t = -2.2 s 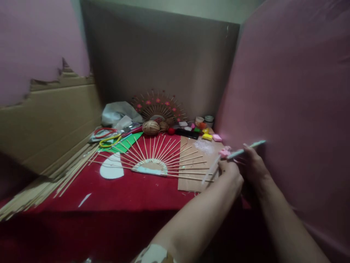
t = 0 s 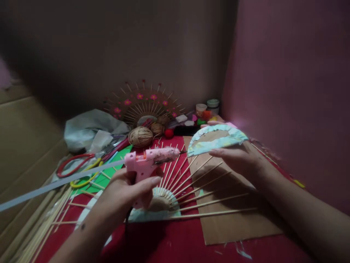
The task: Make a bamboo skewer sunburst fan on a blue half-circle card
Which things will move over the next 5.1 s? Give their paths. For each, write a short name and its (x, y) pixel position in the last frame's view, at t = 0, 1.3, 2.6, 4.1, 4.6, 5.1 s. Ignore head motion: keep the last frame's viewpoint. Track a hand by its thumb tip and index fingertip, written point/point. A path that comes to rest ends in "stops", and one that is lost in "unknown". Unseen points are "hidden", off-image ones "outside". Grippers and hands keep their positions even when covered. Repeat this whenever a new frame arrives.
pink hot glue gun: (149, 160) (156, 169) (155, 170) (158, 174) (159, 176) (162, 179)
blue-edged half-circle card: (216, 139) (213, 145) (212, 145) (209, 150) (206, 154) (206, 155)
left hand: (161, 176)/(151, 187) (164, 184)/(152, 201) (163, 186)/(154, 198) (168, 190)/(160, 201) (173, 187)/(172, 195) (176, 186)/(183, 175)
right hand: (210, 148)/(213, 118) (211, 152)/(209, 126) (210, 153)/(208, 124) (208, 161)/(202, 133) (206, 168)/(199, 137) (208, 170)/(196, 139)

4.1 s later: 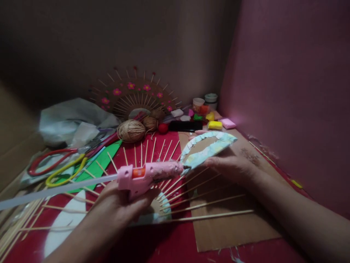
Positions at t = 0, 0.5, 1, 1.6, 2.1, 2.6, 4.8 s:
pink hot glue gun: (147, 175) (147, 179) (150, 182) (151, 178) (151, 181) hidden (136, 183)
blue-edged half-circle card: (206, 148) (203, 154) (203, 155) (201, 159) (201, 160) (202, 159) (216, 172)
left hand: (157, 194)/(147, 207) (163, 192)/(162, 201) (167, 190)/(176, 177) (166, 196)/(171, 182) (167, 193)/(172, 184) unknown
right hand: (205, 162)/(199, 129) (202, 169)/(195, 134) (204, 172)/(192, 136) (203, 179)/(191, 146) (201, 179)/(190, 147) (202, 173)/(191, 145) outside

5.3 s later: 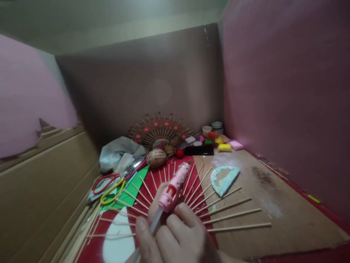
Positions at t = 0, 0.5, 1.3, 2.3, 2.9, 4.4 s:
pink hot glue gun: (174, 186) (168, 184) (161, 180) (163, 178) (176, 186) (184, 196)
blue-edged half-circle card: (224, 179) (225, 179) (203, 188) (210, 173) (217, 169) (225, 162)
right hand: (148, 226)/(139, 223) (238, 182)/(221, 169) (222, 189)/(204, 170) (213, 174)/(199, 160) (222, 171)/(208, 152) (231, 165)/(217, 145)

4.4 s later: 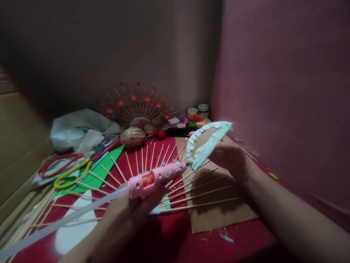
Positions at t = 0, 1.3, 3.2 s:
pink hot glue gun: (156, 179) (157, 183) (160, 188)
blue-edged half-circle card: (206, 143) (205, 145) (199, 154)
left hand: (171, 187)/(178, 167) (170, 194)/(174, 170) (171, 194)/(179, 172)
right hand: (212, 145)/(200, 124) (211, 146)/(199, 124) (206, 155)/(189, 137)

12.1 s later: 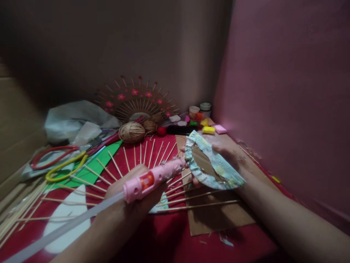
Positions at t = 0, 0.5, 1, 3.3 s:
right hand: (211, 149)/(186, 152) (212, 149)/(185, 156) (211, 146)/(184, 151) (206, 146)/(194, 147)

